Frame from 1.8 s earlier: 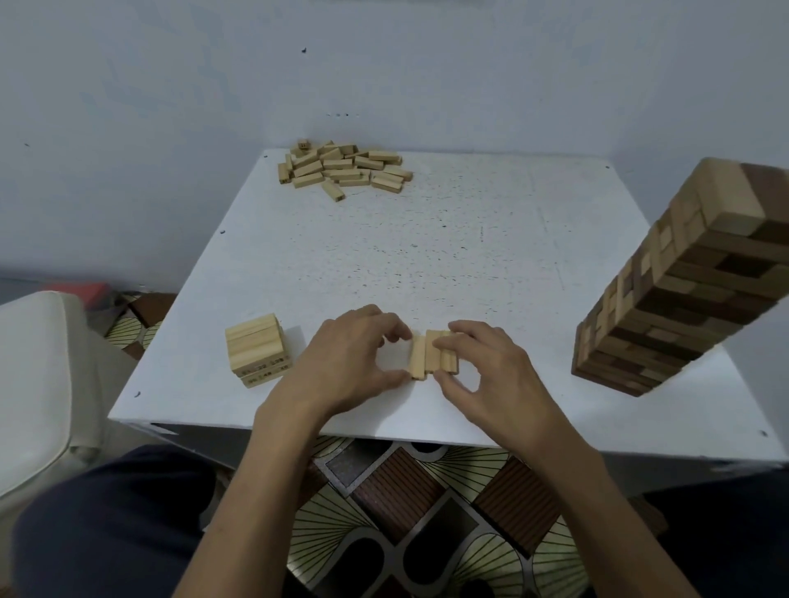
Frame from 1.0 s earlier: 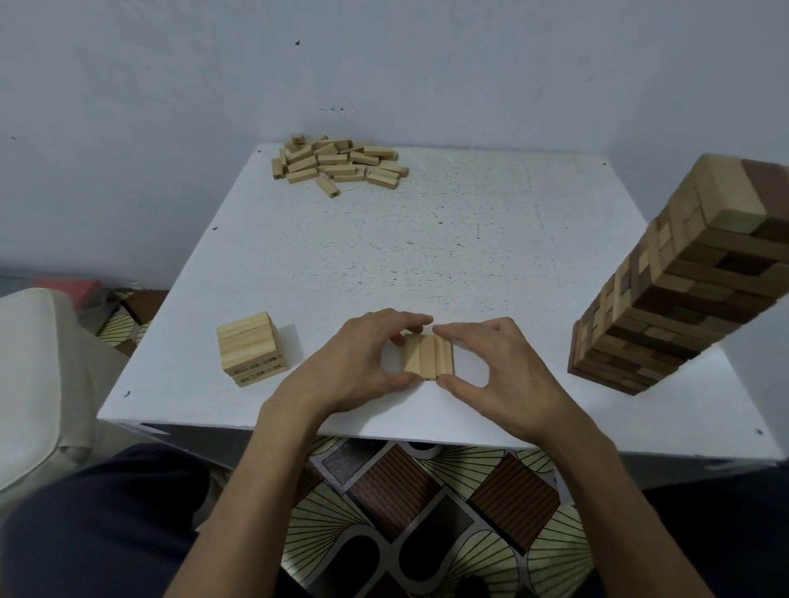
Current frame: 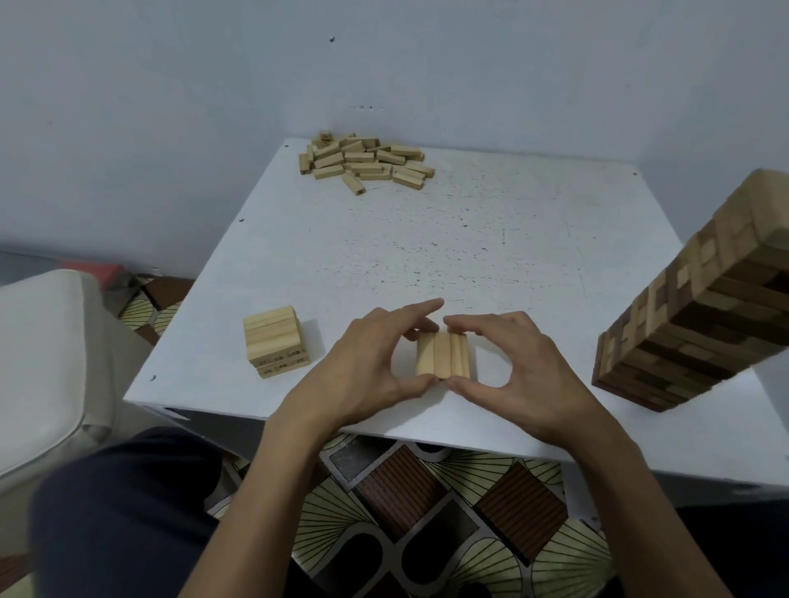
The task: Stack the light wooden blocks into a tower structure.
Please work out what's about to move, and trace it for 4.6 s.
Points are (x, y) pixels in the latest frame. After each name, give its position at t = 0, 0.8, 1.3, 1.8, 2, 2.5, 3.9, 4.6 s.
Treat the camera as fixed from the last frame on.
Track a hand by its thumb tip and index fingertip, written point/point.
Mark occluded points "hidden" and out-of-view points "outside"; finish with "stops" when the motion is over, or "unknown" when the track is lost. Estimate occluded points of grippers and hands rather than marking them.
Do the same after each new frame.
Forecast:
row of three light wooden blocks: (443, 354) (269, 322) stops
left hand: (436, 380)/(441, 298) (267, 348)/(243, 266) (262, 351)/(248, 276) (266, 360)/(238, 275) (264, 357)/(237, 274) (262, 348)/(234, 275) (220, 332)/(229, 299) (266, 356)/(220, 264)
right hand: (449, 381)/(444, 318) (278, 346)/(257, 279) (282, 348)/(259, 289) (284, 357)/(264, 277) (286, 355)/(262, 277) (272, 345)/(272, 258) (281, 309)/(286, 286) (279, 359)/(264, 262)

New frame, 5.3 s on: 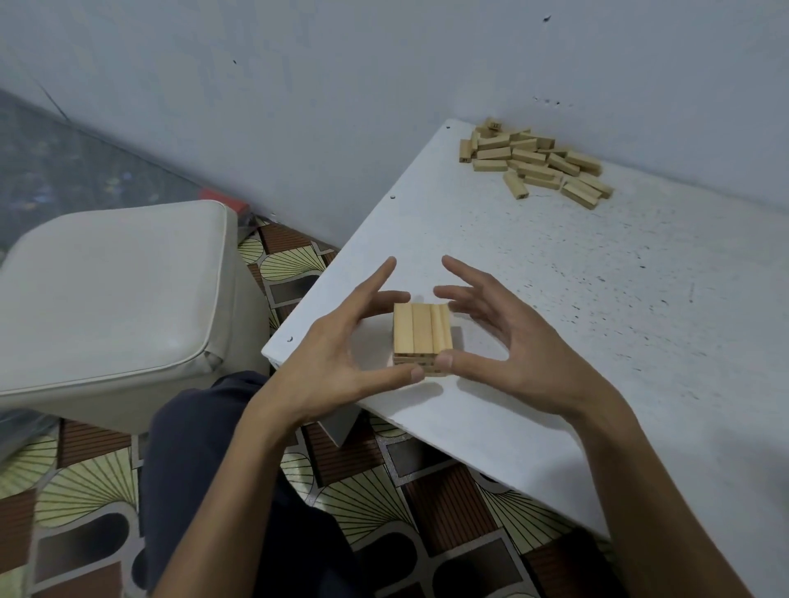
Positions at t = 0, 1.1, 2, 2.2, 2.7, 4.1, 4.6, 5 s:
light wooden block: (489, 165) (494, 159) (479, 165) (488, 163) (594, 268) (622, 400) stops
pair of light wooden blocks: (526, 183) (522, 176) (519, 184) (537, 179) (603, 337) (623, 427) (629, 427) (622, 424)
left hand: (422, 367)/(394, 258) (480, 176)/(485, 174) (461, 175)/(473, 177) (470, 174)/(483, 178) (565, 271)/(578, 281) (604, 432)/(621, 402) (629, 436)/(579, 352) (603, 424)/(572, 368)
right hand: (435, 358)/(445, 260) (519, 186)/(525, 172) (521, 192)/(525, 188) (538, 192)/(542, 183) (588, 358)/(588, 335) (623, 447)/(628, 412) (655, 463)/(673, 393) (647, 456)/(662, 388)

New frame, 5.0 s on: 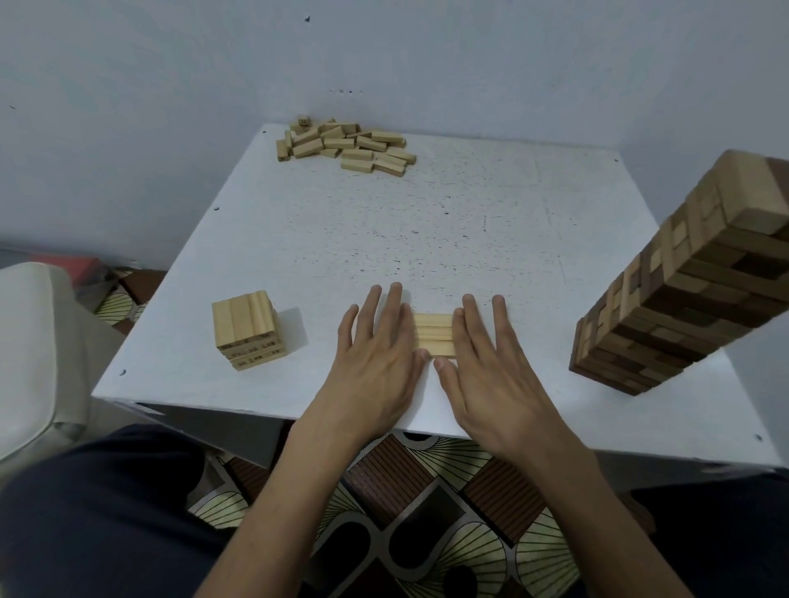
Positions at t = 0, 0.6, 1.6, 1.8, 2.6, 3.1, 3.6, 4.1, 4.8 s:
light wooden block: (433, 321) (431, 320) (432, 321) (431, 320) (355, 275) (228, 288) (231, 295) (219, 292) (249, 293)
pair of light wooden blocks: (435, 342) (433, 342) (432, 343) (433, 342) (361, 301) (234, 311) (237, 318) stops
left hand: (420, 347)/(399, 312) (411, 352)/(391, 317) (420, 353)/(406, 279) (414, 350)/(407, 283) (341, 320)/(318, 214) (215, 335)/(176, 237) (218, 343)/(179, 244) (220, 346)/(176, 268) (226, 298)/(237, 283)
right hand: (444, 357)/(462, 303) (454, 360)/(464, 305) (451, 353)/(456, 285) (451, 351)/(456, 286) (383, 320)/(381, 225) (254, 325)/(241, 235) (263, 334)/(243, 250) (261, 306)/(253, 244) (262, 299)/(260, 288)

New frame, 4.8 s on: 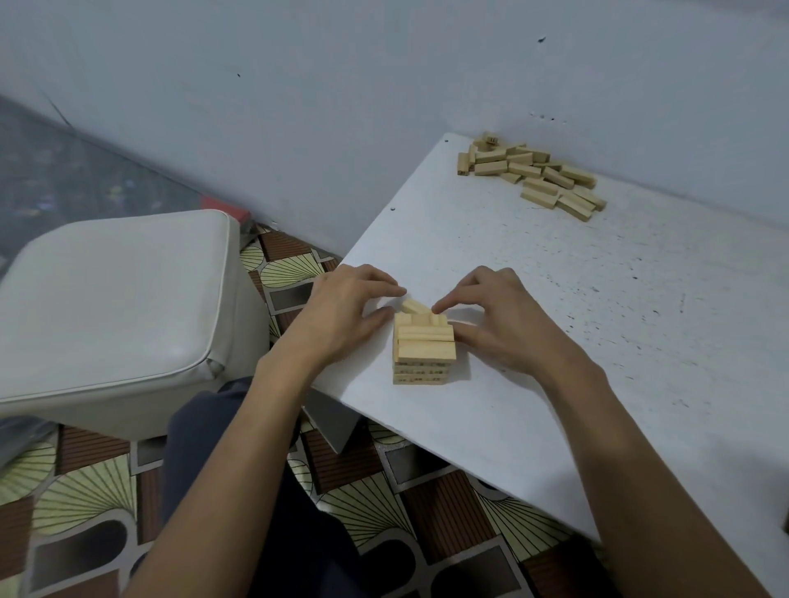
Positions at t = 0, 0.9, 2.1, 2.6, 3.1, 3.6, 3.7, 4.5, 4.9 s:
light wooden block: (417, 307) (426, 289) (422, 316) stops
left hand: (393, 304)/(403, 291) (398, 284)/(402, 273) (414, 374)/(401, 290) (414, 365)/(398, 285) (387, 335)/(383, 300) (397, 342)/(389, 299) stops
right hand: (432, 319)/(430, 306) (459, 298)/(449, 291) (447, 364)/(444, 281) (439, 367)/(444, 283) (468, 328)/(452, 287) (459, 330)/(452, 288) (462, 331)/(451, 289) (460, 334)/(445, 296) (466, 333)/(453, 295)

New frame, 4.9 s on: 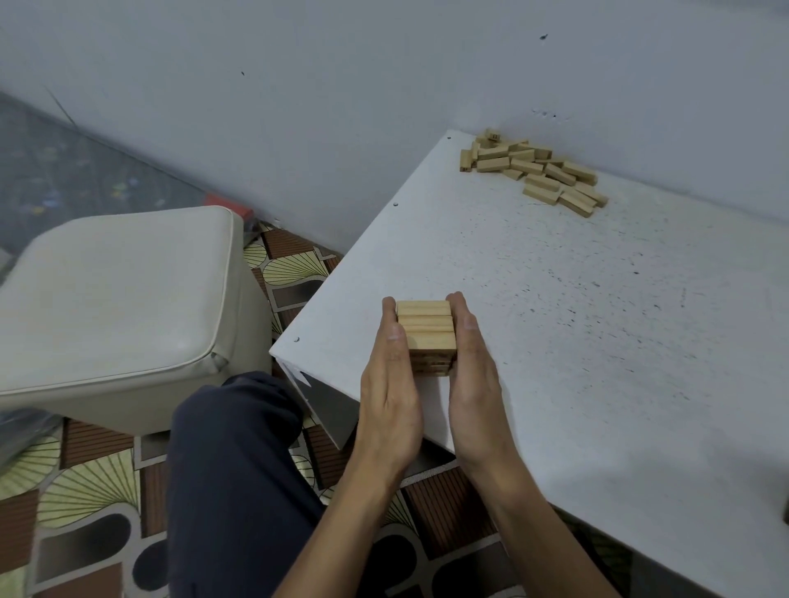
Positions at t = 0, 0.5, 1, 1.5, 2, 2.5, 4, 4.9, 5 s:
pair of light wooden blocks: (493, 159) (493, 159) (493, 154) (492, 161) (520, 185) (618, 282) (592, 396) (592, 404) (593, 403)
light wooden block: (541, 194) (541, 194) (536, 188) (534, 195) (548, 219) (615, 334) (618, 407) stops
left hand: (399, 334)/(391, 292) (437, 207)/(444, 199) (483, 168)/(482, 154) (475, 161)/(467, 177) (511, 194)/(505, 188) (611, 290)/(590, 285) (586, 419)/(616, 357) (592, 424)/(619, 355) (602, 432)/(622, 355)
right hand: (468, 322)/(455, 288) (514, 214)/(498, 204) (551, 194)/(547, 184) (553, 199)/(543, 189) (558, 218)/(554, 202) (629, 346)/(621, 320) (613, 428)/(613, 386) (602, 432)/(610, 375) (602, 432)/(611, 374)

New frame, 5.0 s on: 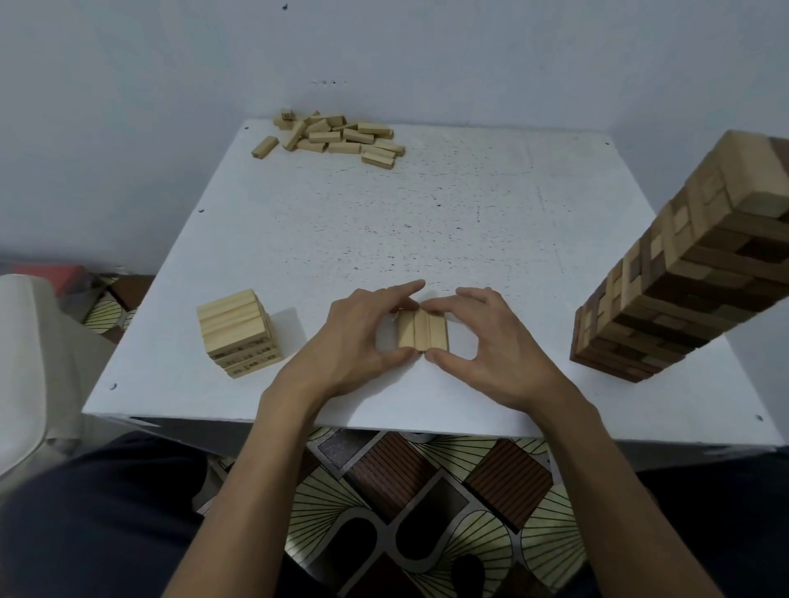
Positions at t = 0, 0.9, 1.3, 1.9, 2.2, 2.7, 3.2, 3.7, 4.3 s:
pair of light wooden blocks: (414, 329) (247, 306) (224, 312) stops
light wooden block: (438, 329) (278, 296) (253, 301) stops
left hand: (423, 350)/(423, 279) (241, 332)/(200, 217) (212, 337)/(174, 235) (210, 341)/(176, 242) (214, 346)/(172, 241) (223, 351)/(176, 249) (233, 346)/(183, 248) (238, 349)/(186, 250) (237, 356)/(186, 254)
right hand: (428, 350)/(422, 299) (265, 330)/(235, 241) (239, 331)/(210, 249) (240, 334)/(211, 258) (243, 340)/(210, 263) (247, 338)/(215, 270) (252, 338)/(219, 272) (247, 345)/(214, 272) (248, 349)/(217, 268)

